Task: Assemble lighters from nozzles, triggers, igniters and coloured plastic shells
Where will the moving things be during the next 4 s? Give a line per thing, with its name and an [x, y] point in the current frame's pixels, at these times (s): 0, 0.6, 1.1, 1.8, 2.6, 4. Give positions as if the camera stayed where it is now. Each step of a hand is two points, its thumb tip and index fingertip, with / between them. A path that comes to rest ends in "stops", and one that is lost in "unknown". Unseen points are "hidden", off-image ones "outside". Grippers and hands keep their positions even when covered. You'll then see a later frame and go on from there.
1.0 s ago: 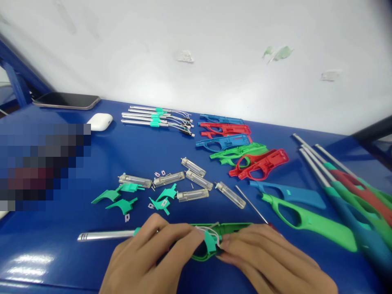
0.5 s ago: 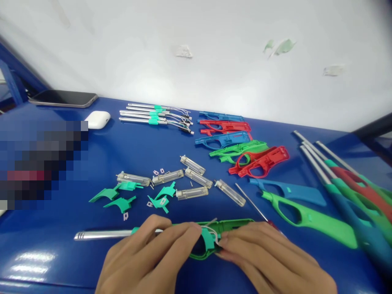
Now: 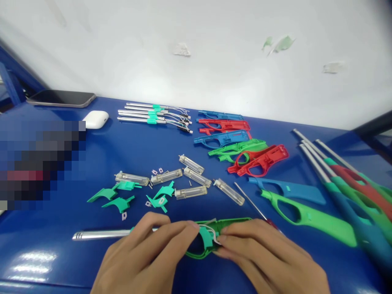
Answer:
right hand: [231, 246]/[219, 248] [227, 247]/[219, 247] [227, 245]/[217, 246] [228, 244]/[217, 243] [225, 257]/[215, 246] unknown

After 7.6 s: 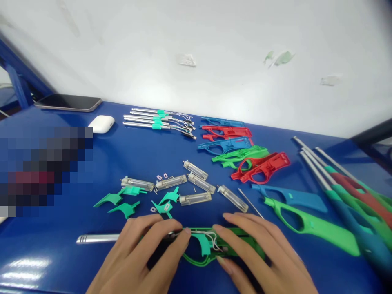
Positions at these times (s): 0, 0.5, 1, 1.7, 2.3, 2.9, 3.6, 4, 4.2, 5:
clear plastic fuel tank: [233, 198] [233, 198] [245, 193] [238, 178] [221, 204] [218, 210] [222, 218] [215, 219] [213, 220] [256, 194]
small metal valve lever: [153, 209] [153, 209] [153, 209] [165, 206] [180, 203] [193, 204] [195, 225] [188, 227] [188, 228] [235, 186]
left hand: [163, 242]/[189, 235] [164, 204]/[186, 203] [146, 188]/[161, 189] [132, 205]/[154, 215] [177, 197]/[178, 203] [181, 198]/[198, 212] [195, 207]/[153, 232] [192, 208]/[136, 245] [181, 206]/[136, 247] [200, 221]/[215, 222]
right hand: [223, 255]/[214, 230] [239, 206]/[232, 195] [264, 206]/[246, 189] [257, 189]/[246, 173] [236, 203]/[211, 201] [247, 210]/[208, 205] [252, 218]/[208, 207] [254, 224]/[200, 212] [256, 228]/[198, 215] [276, 216]/[250, 190]

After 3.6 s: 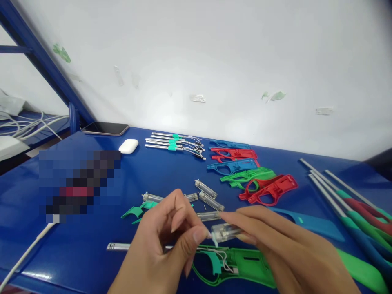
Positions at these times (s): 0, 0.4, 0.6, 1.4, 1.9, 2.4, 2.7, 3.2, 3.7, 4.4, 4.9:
clear plastic fuel tank: [232, 233] [226, 235] [224, 236] [262, 213] [237, 249] [240, 257] [242, 253] [242, 238] [230, 237] [240, 232] [245, 230]
small metal valve lever: [209, 235] [204, 236] [203, 238] [243, 204] [217, 248] [219, 263] [222, 255] [222, 237] [210, 235] [219, 228] [224, 228]
left hand: [210, 218]/[176, 238] [208, 219]/[164, 247] [198, 218]/[164, 249] [212, 236]/[226, 237] [199, 225]/[210, 233] [208, 235]/[222, 241] [209, 232]/[220, 245] [203, 230]/[211, 240] [201, 230]/[211, 239] [205, 228]/[217, 228] [209, 229]/[221, 235]
right hand: [258, 234]/[219, 220] [261, 241]/[212, 226] [263, 245]/[211, 228] [279, 234]/[256, 209] [246, 244]/[227, 237] [245, 245]/[233, 255] [242, 241]/[241, 258] [240, 239]/[244, 251] [223, 247]/[233, 248] [218, 244]/[239, 242] [235, 231]/[237, 232]

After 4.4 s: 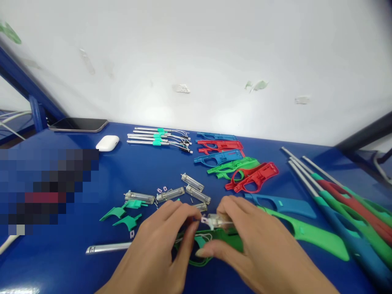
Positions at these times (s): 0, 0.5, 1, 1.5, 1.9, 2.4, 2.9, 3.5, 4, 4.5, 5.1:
clear plastic fuel tank: [225, 221] [229, 219] [229, 218] [229, 218] [232, 222] [230, 228] [230, 228] [228, 230] [226, 229] stops
small metal valve lever: [205, 220] [210, 220] [209, 218] [209, 217] [216, 223] hidden hidden hidden hidden hidden hidden
left hand: [190, 222]/[202, 221] [193, 223]/[205, 227] [193, 222]/[206, 224] [192, 222]/[206, 224] [195, 224]/[208, 226] [197, 226]/[211, 229] [198, 227]/[211, 233] [199, 231]/[211, 237] [197, 224]/[208, 230] [198, 228]/[209, 232] [196, 227]/[209, 231]
right hand: [204, 236]/[223, 232] [220, 221]/[222, 222] [219, 223]/[221, 220] [221, 224]/[220, 214] [232, 209]/[241, 238] [224, 212]/[235, 243] [223, 212]/[234, 242] [221, 221]/[232, 243] [220, 215]/[233, 243] [218, 220]/[234, 243] [221, 224]/[228, 239]

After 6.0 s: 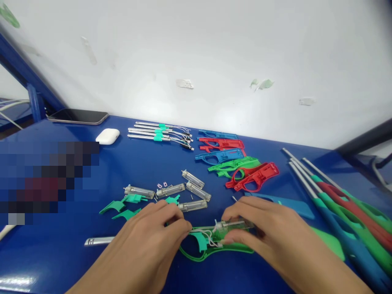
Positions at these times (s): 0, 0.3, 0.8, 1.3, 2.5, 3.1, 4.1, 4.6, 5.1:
clear plastic fuel tank: [233, 225] [232, 226] [231, 230] [231, 236] [227, 236] stops
left hand: [174, 225]/[183, 246] [170, 229]/[183, 247] [184, 247]/[199, 248] [187, 247]/[207, 243] [193, 246]/[213, 234] [196, 245]/[209, 247] [192, 239]/[207, 249] [190, 242]/[217, 248] [203, 239]/[210, 244]
right hand: [222, 231]/[223, 228] [229, 237]/[220, 240] [224, 235]/[221, 244] [233, 226]/[223, 236] [229, 228]/[219, 240] [228, 231]/[223, 246] [225, 228]/[222, 245] [227, 226]/[222, 246] [226, 229]/[220, 243]

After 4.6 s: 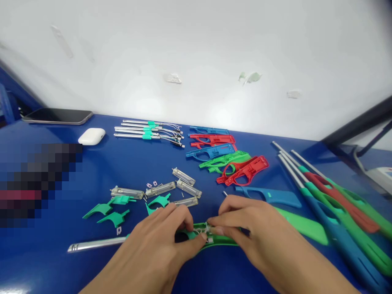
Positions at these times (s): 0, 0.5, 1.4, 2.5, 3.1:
green lighter cover shell: [291, 221] [291, 221] [291, 221] [301, 231] [230, 238]
left hand: [181, 240]/[208, 244] [192, 237]/[201, 241] [197, 241]/[204, 232] [143, 223]/[161, 193] [170, 241]/[187, 235]
right hand: [218, 221]/[213, 241] [217, 225]/[210, 239] [294, 200]/[285, 190] [292, 235]/[289, 218] [222, 243]/[214, 227]

